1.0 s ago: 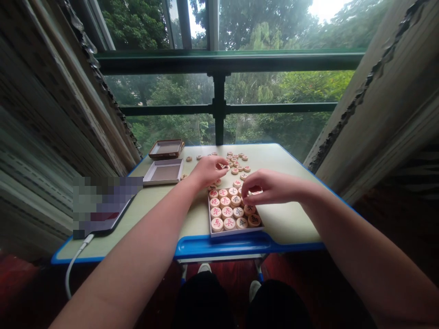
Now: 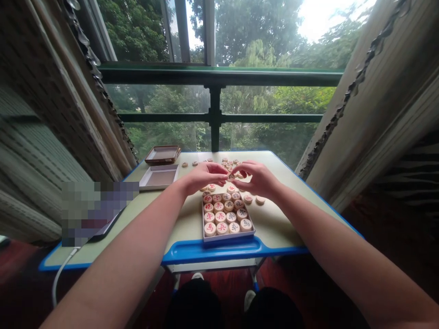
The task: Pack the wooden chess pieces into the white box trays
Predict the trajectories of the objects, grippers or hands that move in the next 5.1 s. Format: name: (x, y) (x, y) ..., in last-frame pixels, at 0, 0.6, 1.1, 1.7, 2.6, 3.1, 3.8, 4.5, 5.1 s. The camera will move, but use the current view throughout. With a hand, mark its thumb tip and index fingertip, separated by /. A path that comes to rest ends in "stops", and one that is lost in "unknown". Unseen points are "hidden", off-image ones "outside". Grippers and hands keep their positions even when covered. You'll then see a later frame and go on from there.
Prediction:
left hand: (230, 179)/(229, 175) (222, 160)/(222, 170) (223, 163)/(221, 171) (217, 163)/(216, 170) (216, 178)/(219, 178) (218, 180)/(223, 179) (228, 177)/(228, 176) (223, 179)/(222, 181) (221, 179)/(220, 181)
right hand: (233, 181)/(233, 177) (235, 218)/(232, 209) (232, 211)/(230, 206) (234, 184)/(230, 186) (246, 188)/(245, 187) (256, 193)/(248, 189) (236, 187)/(240, 184) (257, 196)/(249, 191) (239, 217)/(235, 207)

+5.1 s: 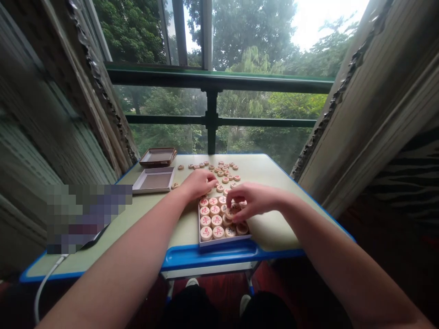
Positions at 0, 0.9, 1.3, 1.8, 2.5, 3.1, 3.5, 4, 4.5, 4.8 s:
empty white box tray: (154, 181) (154, 181) (154, 181) (154, 177) (176, 158) (225, 169) (237, 197) (230, 206) (239, 150) (175, 171)
left hand: (218, 181)/(218, 183) (217, 179)/(217, 182) (209, 173)/(210, 170) (180, 178)/(182, 175) (180, 173)/(190, 168) (209, 166)/(199, 152) (218, 191)/(212, 175) (209, 195)/(206, 183) (192, 189)/(184, 176) (148, 173)/(116, 161)
right hand: (236, 220)/(232, 210) (235, 230)/(229, 220) (237, 172)/(237, 174) (240, 189)/(235, 188) (254, 208)/(249, 207) (257, 182)/(254, 170) (263, 197)/(254, 188) (254, 204)/(247, 196) (252, 166)/(250, 158) (190, 177)/(184, 178)

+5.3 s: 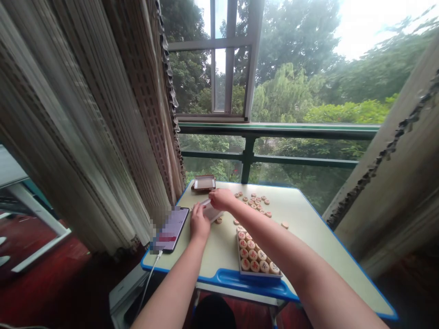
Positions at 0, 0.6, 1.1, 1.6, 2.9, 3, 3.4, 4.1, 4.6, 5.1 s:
brown printed box lid: (204, 184) (202, 183) (200, 179) (256, 227) (260, 254) (260, 253) (260, 255) (257, 256) (254, 253) (250, 252)
left hand: (202, 215)/(207, 206) (197, 209)/(198, 201) (214, 209)/(186, 198) (245, 253)/(242, 225) (243, 261)/(242, 233) (242, 258)/(240, 236) (240, 254)/(244, 236) (247, 272)/(243, 247) (247, 270)/(246, 238) (247, 257)/(245, 232)
right hand: (213, 201)/(211, 200) (209, 189)/(208, 190) (210, 181)/(210, 182) (270, 221)/(260, 219) (264, 267)/(258, 275) (262, 268)/(256, 278) (259, 268)/(254, 284) (255, 271)/(250, 287) (264, 250)/(258, 240) (257, 255)/(256, 236)

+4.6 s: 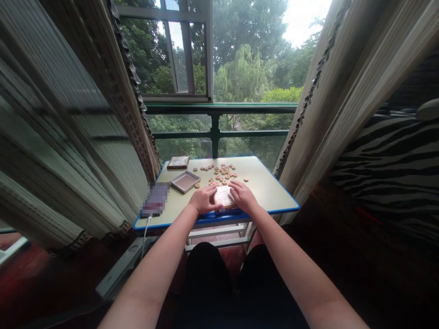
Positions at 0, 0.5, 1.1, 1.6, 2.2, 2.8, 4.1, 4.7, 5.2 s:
brown printed box lid: (225, 196) (223, 198) (222, 200) (222, 199) (250, 209) (274, 200) (253, 163) (252, 161) (250, 159)
left hand: (221, 207)/(219, 189) (221, 200)/(218, 186) (213, 191)/(215, 188) (213, 191)/(214, 188) (243, 204)/(244, 198) (270, 199)/(263, 189) (251, 160)/(245, 157) (251, 158)/(243, 155) (213, 174)/(210, 167)
right hand: (230, 190)/(227, 187) (227, 197)/(226, 187) (223, 212)/(223, 190) (223, 213)/(224, 191) (244, 223)/(251, 203) (272, 212)/(272, 199) (262, 169)/(259, 163) (259, 169)/(256, 162) (260, 165)/(257, 162)

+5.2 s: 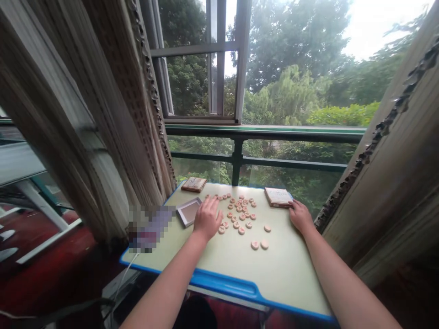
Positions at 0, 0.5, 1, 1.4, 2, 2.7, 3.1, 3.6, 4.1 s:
empty white box tray: (190, 212) (196, 210) (200, 215) (195, 216) (199, 223) (204, 225) (198, 242) (213, 259) (242, 260)
left hand: (221, 212)/(220, 201) (206, 219)/(207, 218) (207, 219)/(204, 224) (202, 218)/(200, 221) (204, 221)/(202, 228) (209, 225)/(207, 229) (203, 247)/(199, 255) (212, 237)/(214, 234) (232, 215)/(226, 218)
right hand: (292, 208)/(289, 202) (242, 242)/(246, 224) (239, 227)/(238, 218) (217, 241)/(214, 224) (221, 231)/(224, 219) (232, 227)/(233, 227) (233, 226)/(232, 221) (247, 236)/(243, 231) (250, 225)/(248, 221)

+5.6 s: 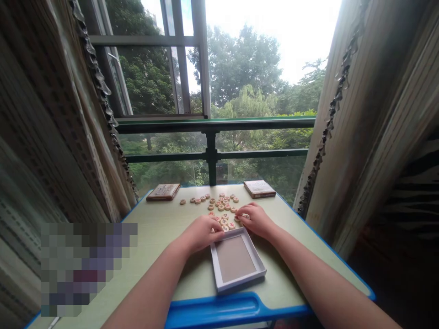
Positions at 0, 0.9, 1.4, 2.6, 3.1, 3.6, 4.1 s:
left hand: (224, 232)/(225, 237) (215, 217)/(217, 221) (212, 213)/(213, 217) (204, 212)/(210, 209) (214, 214)/(212, 209) (213, 218)/(212, 211) (213, 218)/(214, 214)
right hand: (239, 215)/(235, 216) (238, 216)/(236, 213) (235, 219)/(238, 218) (237, 212)/(237, 212) (228, 213)/(228, 216) (230, 210)/(228, 211) (242, 218)/(236, 217)

